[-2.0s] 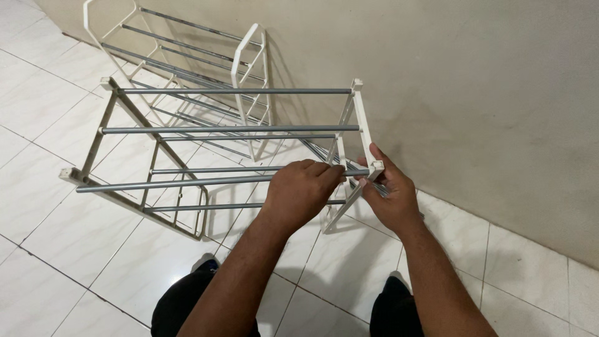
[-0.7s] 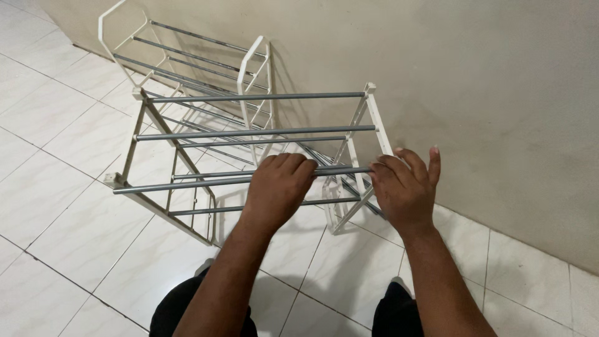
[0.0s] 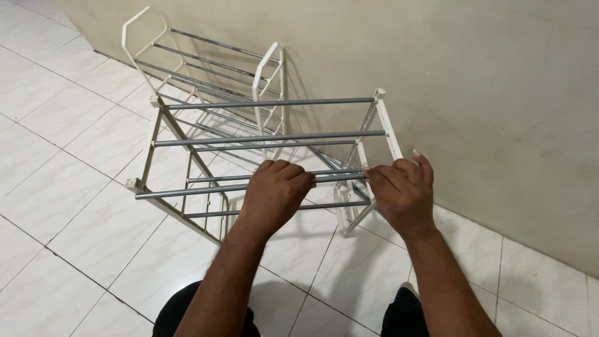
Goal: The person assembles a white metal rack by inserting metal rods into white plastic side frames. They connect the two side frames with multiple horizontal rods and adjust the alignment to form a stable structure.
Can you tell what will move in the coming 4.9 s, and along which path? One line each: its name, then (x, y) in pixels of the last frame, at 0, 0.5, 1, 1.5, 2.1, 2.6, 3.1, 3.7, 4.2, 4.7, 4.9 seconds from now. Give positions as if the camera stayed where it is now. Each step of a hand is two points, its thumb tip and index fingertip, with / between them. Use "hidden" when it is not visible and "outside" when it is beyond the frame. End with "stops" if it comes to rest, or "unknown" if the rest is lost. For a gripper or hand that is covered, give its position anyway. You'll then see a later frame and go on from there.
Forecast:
white shoe rack with grey rods: (270, 164) (275, 163) (278, 162) (275, 162) (275, 161) (281, 164) (280, 164) (284, 162) (283, 165) (278, 168) (275, 166)
grey metal rod: (269, 184) (275, 182) (278, 180) (274, 182) (275, 181) (279, 184) (278, 183) (281, 181) (283, 185) (280, 187) (278, 182)
left hand: (311, 184)/(310, 181) (304, 182)/(306, 180) (305, 182)/(306, 178) (306, 182)/(304, 181) (304, 182)/(302, 178) (310, 188)/(306, 180) (305, 186)/(301, 184) (293, 185)/(291, 177) (291, 188)/(292, 184) (288, 192)/(286, 185) (273, 188)/(268, 183)
right hand: (369, 175)/(367, 171) (368, 179)/(372, 170) (368, 176)/(370, 170) (365, 176)/(364, 168) (362, 175)/(361, 169) (335, 179)/(335, 177) (329, 180)/(331, 175) (322, 179)/(325, 175) (302, 191)/(301, 174) (299, 185)/(295, 175) (297, 182)/(301, 183)

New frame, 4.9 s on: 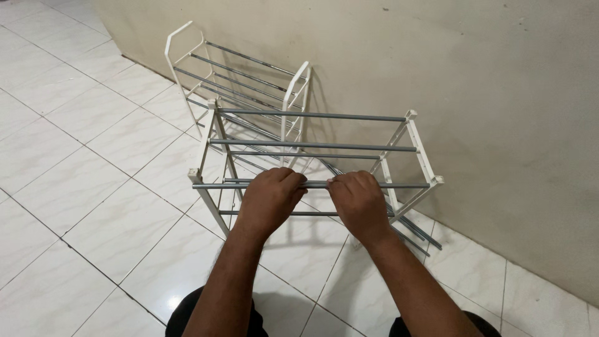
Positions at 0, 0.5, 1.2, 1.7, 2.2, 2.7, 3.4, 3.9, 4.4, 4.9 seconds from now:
white shoe rack with grey rods: (309, 170) (300, 167) stops
left hand: (305, 191)/(301, 185) (298, 187)/(293, 187) (291, 189)/(288, 189) (290, 193)/(288, 191) (291, 189)/(289, 191) (291, 194)/(289, 191) (288, 188)/(288, 188) (287, 194)/(288, 193) (286, 192)/(285, 188) (287, 189)/(285, 188)
right hand: (329, 186)/(332, 187) (321, 189)/(321, 180) (318, 188)/(323, 186) (319, 194)/(321, 188) (319, 187)/(325, 187) (317, 198)/(320, 191) (320, 182)/(327, 189) (318, 196)/(324, 192) (318, 191)/(323, 189) (328, 195)/(327, 175)

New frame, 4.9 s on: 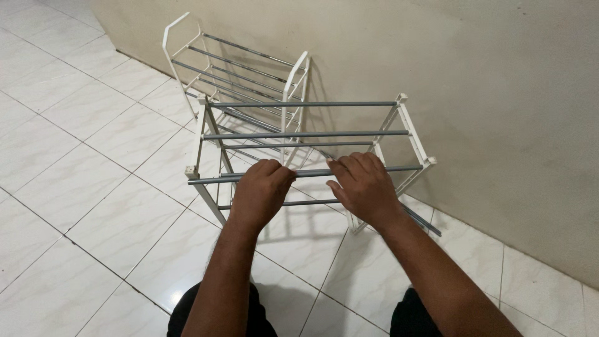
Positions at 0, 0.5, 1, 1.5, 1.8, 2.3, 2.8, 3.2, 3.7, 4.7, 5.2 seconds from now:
grey metal rod: (306, 174) (308, 175) (310, 177) (310, 175) (311, 175) (308, 175) (310, 175) (310, 176) (313, 176) (311, 175) (295, 182)
left hand: (292, 179)/(290, 178) (296, 178)/(292, 181) (294, 180)/(296, 180) (300, 181)/(303, 173) (301, 180)/(303, 174) (300, 180)/(300, 176) (295, 182)/(301, 173) (295, 183)/(301, 177) (300, 184)/(304, 172) (301, 181)/(306, 171) (385, 186)/(389, 172)
right hand: (332, 184)/(332, 164) (409, 173)/(402, 156) (407, 169)/(408, 171) (408, 172)/(407, 167) (410, 170)/(407, 165) (404, 169)/(399, 159) (405, 171)/(397, 164) (407, 169)/(404, 172) (418, 174)/(400, 161) (415, 179)/(421, 146) (417, 184)/(421, 157)

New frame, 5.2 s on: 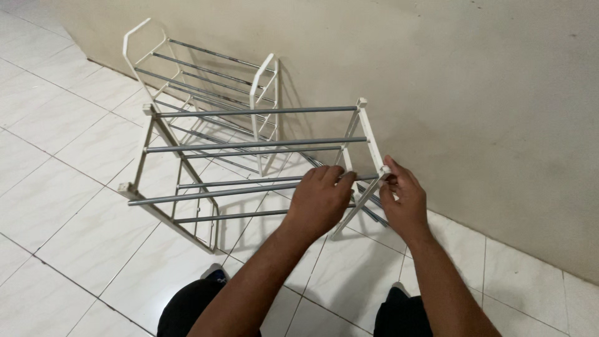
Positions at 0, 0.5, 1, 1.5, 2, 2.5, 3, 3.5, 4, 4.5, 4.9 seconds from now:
white shoe rack with grey rods: (258, 167) (243, 168) (242, 170) (242, 170) (244, 169) (242, 169) (240, 170) (242, 170) (245, 168) (243, 169) (248, 170)
grey metal rod: (255, 190) (241, 192) (238, 194) (238, 194) (239, 192) (238, 194) (238, 196) (238, 195) (232, 192) (295, 208) (342, 197)
left hand: (347, 190)/(350, 175) (370, 186)/(365, 182) (366, 189)/(360, 186) (364, 186)/(361, 183) (353, 193)/(356, 184) (353, 188)/(354, 185) (356, 190)/(352, 186) (352, 187)/(350, 188) (343, 180)/(342, 179) (357, 172)/(353, 162) (350, 159)/(346, 152)
right hand: (383, 184)/(386, 157) (376, 189)/(378, 166) (373, 190)/(375, 172) (373, 189)/(373, 169) (374, 188)/(376, 169) (371, 189)/(372, 171) (371, 191)/(372, 173) (372, 189)/(373, 172) (375, 185)/(375, 168) (371, 185)/(372, 165) (374, 200)/(373, 183)

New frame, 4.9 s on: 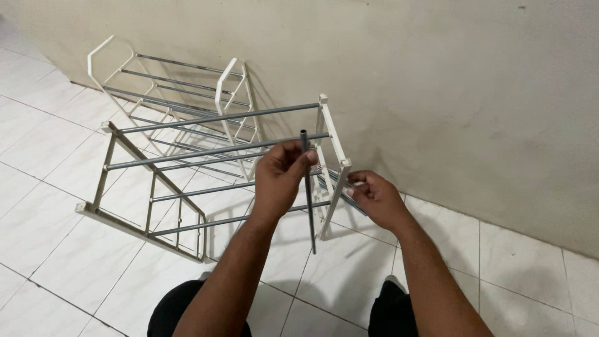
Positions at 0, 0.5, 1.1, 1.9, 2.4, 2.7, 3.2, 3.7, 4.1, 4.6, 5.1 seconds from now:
white shoe rack with grey rods: (225, 173) (225, 173) (225, 173) (225, 173) (225, 173) (225, 173) (225, 173) (225, 173) (225, 173) (234, 170) (203, 167)
grey metal rod: (309, 192) (358, 195) (385, 186) (352, 216) (373, 232) (367, 223) (365, 210) (359, 214) stops
grey metal rod: (241, 218) (241, 218) (241, 218) (241, 218) (241, 218) (241, 218) (241, 218) (241, 218) (241, 218) (241, 218) (221, 215)
left hand: (312, 154)/(309, 147) (327, 142)/(322, 135) (336, 227)/(327, 216) (330, 228)/(331, 234) (360, 240)/(353, 230) (360, 235)/(353, 230) (360, 237)/(352, 229) (351, 253)/(344, 247) (335, 247)/(328, 235) (276, 210)/(270, 196) (310, 211)/(305, 204)
right hand: (348, 192)/(347, 176) (372, 227)/(370, 219) (403, 224)/(405, 223) (370, 235)/(371, 233) (375, 237)/(375, 238) (371, 235)/(372, 237) (361, 233)/(363, 223) (359, 230)/(367, 226) (366, 216)/(369, 208) (335, 210)/(340, 190) (315, 205)/(315, 192)

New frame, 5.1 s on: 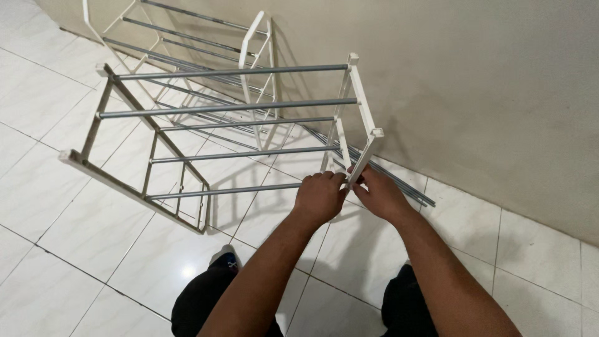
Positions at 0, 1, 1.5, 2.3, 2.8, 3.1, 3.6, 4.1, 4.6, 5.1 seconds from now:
white shoe rack with grey rods: (234, 136) (227, 146) (228, 146) (226, 141) (229, 136) (239, 129) (289, 132) (324, 150) (331, 148) (333, 153)
grey metal rod: (248, 190) (249, 200) (247, 201) (247, 197) (248, 192) (250, 185) (299, 187) (322, 198) (326, 203) (335, 208)
left hand: (346, 191)/(340, 183) (348, 183)/(341, 181) (351, 183)/(339, 184) (350, 186)/(337, 191) (351, 188)/(334, 194) (350, 193)/(336, 190) (303, 193)/(297, 179) (270, 207)/(261, 185) (218, 207)/(207, 207) (233, 193)/(226, 203)
right hand: (352, 186)/(352, 171) (351, 184)/(354, 180) (353, 184)/(358, 180) (354, 183)/(358, 178) (353, 185)/(358, 178) (359, 186)/(361, 177) (404, 183)/(405, 175) (429, 203)/(426, 195) (369, 246)/(376, 235) (255, 222)/(256, 204)

